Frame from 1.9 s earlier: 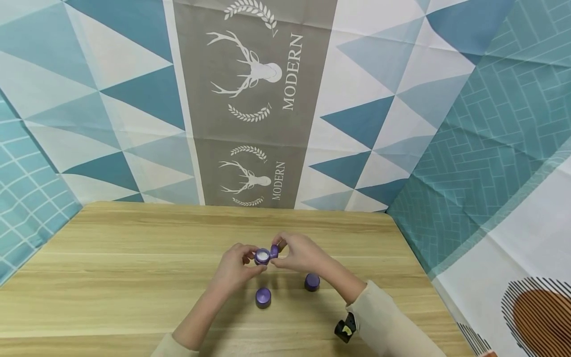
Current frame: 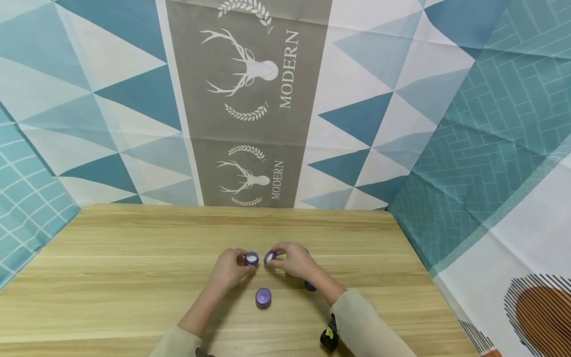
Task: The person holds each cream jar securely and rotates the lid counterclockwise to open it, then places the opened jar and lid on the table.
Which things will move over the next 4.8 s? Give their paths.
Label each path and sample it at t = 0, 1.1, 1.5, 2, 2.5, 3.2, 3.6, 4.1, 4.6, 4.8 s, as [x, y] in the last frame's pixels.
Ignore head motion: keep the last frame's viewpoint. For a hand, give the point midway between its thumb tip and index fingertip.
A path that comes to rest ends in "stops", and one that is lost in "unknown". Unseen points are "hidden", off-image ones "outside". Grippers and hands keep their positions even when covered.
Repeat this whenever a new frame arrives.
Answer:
left hand: [245, 266] [244, 269] [244, 269] [242, 264] [257, 254] [284, 257] [290, 258] [291, 259] [292, 262] [294, 264]
right hand: [263, 260] [264, 265] [264, 266] [268, 258] [285, 246] [301, 251] [303, 254] [302, 257] stops

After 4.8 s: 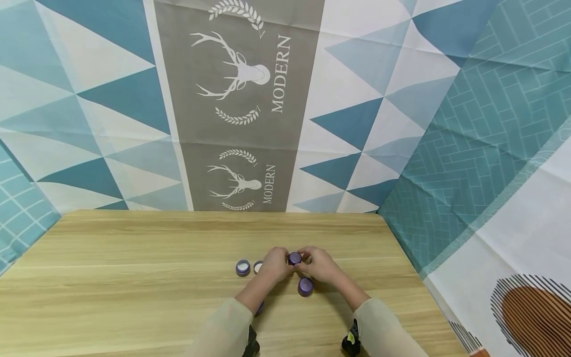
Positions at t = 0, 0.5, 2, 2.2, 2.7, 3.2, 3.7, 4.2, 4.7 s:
purple cream jar with lid: [294, 260] [296, 259] [289, 252] [287, 251] [286, 252] stops
left hand: [287, 268] [287, 268] [283, 261] [282, 259] [281, 259] stops
right hand: [291, 263] [291, 262] [282, 254] [283, 250] [283, 249] [279, 250] stops

